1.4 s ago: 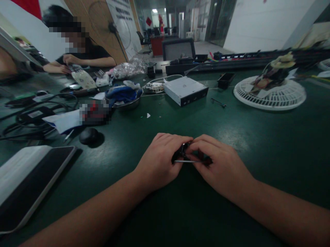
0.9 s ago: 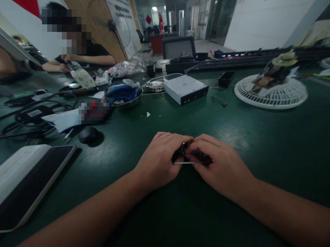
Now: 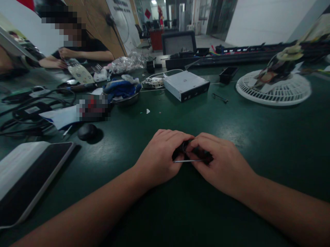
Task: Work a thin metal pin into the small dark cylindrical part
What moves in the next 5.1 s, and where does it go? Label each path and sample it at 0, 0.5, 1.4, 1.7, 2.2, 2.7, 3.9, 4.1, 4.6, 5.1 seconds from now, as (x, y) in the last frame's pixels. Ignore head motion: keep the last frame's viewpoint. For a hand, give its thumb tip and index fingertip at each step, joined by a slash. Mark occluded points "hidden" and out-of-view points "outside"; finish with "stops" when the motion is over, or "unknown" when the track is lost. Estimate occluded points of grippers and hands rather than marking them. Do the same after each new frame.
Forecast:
small dark cylindrical part: (183, 148) (183, 148) (183, 147) (182, 148) (183, 148) (183, 147) (178, 140) (175, 139) (175, 138) (177, 141)
thin metal pin tool with dark handle: (197, 160) (197, 160) (196, 160) (196, 160) (196, 160) (196, 160) (198, 150) (199, 145) stops
left hand: (182, 153)/(194, 141) (182, 154)/(194, 141) (182, 154)/(193, 142) (182, 154)/(193, 142) (182, 154)/(193, 142) (183, 154)/(193, 142) (178, 145)/(186, 133) (175, 142)/(183, 131) (176, 142)/(182, 133) (177, 144)/(184, 135)
right hand: (193, 155)/(188, 154) (193, 156)/(188, 154) (194, 157)/(188, 155) (194, 157)/(188, 155) (194, 157)/(188, 155) (194, 157)/(188, 155) (193, 150)/(190, 144) (195, 147)/(188, 142) (196, 146)/(182, 140) (195, 147)/(184, 142)

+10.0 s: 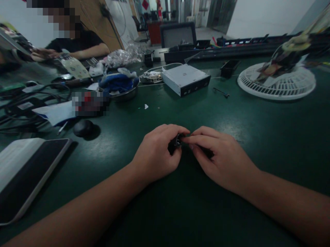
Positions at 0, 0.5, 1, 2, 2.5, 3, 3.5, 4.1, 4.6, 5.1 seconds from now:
thin metal pin tool with dark handle: (201, 147) (197, 145) (197, 145) (201, 147) (202, 149) (200, 142) (202, 148) (203, 149) (202, 153) (202, 154)
right hand: (194, 146)/(180, 143) (193, 148)/(180, 142) (193, 148)/(180, 142) (196, 145)/(182, 141) (196, 147)/(181, 143) (199, 142)/(184, 136) (196, 146)/(181, 143) (197, 146)/(181, 141) (195, 150)/(179, 145) (194, 150)/(179, 144)

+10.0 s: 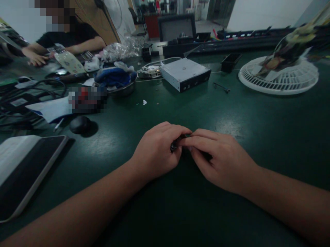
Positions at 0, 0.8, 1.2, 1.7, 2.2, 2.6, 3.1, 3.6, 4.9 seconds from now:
thin metal pin tool with dark handle: (202, 152) (202, 151) (201, 153) (200, 151) (198, 149) (196, 148) (196, 148) (197, 148) (199, 149)
left hand: (178, 143)/(191, 136) (179, 143)/(191, 136) (178, 144)/(191, 137) (179, 145)/(191, 138) (179, 145)/(190, 141) (179, 146)/(189, 142) (179, 146)/(189, 142) (179, 146)/(187, 144) (181, 145)/(192, 137)

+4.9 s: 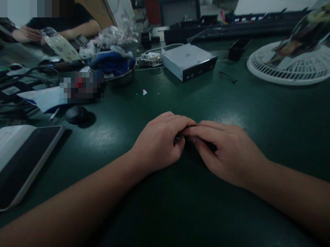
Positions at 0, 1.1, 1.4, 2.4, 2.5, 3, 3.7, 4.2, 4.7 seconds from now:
left hand: (183, 136)/(196, 129) (181, 138)/(194, 129) (181, 138)/(195, 130) (180, 139)/(193, 133) (180, 139)/(193, 133) (180, 139)/(193, 133) (187, 137)/(189, 134) (187, 136)/(188, 132) (179, 139)/(190, 132)
right hand: (196, 140)/(180, 135) (194, 146)/(179, 142) (194, 145)/(178, 142) (193, 146)/(179, 141) (193, 145)/(179, 141) (193, 146)/(180, 141) (194, 146)/(183, 143) (192, 146)/(181, 141) (193, 146)/(181, 141)

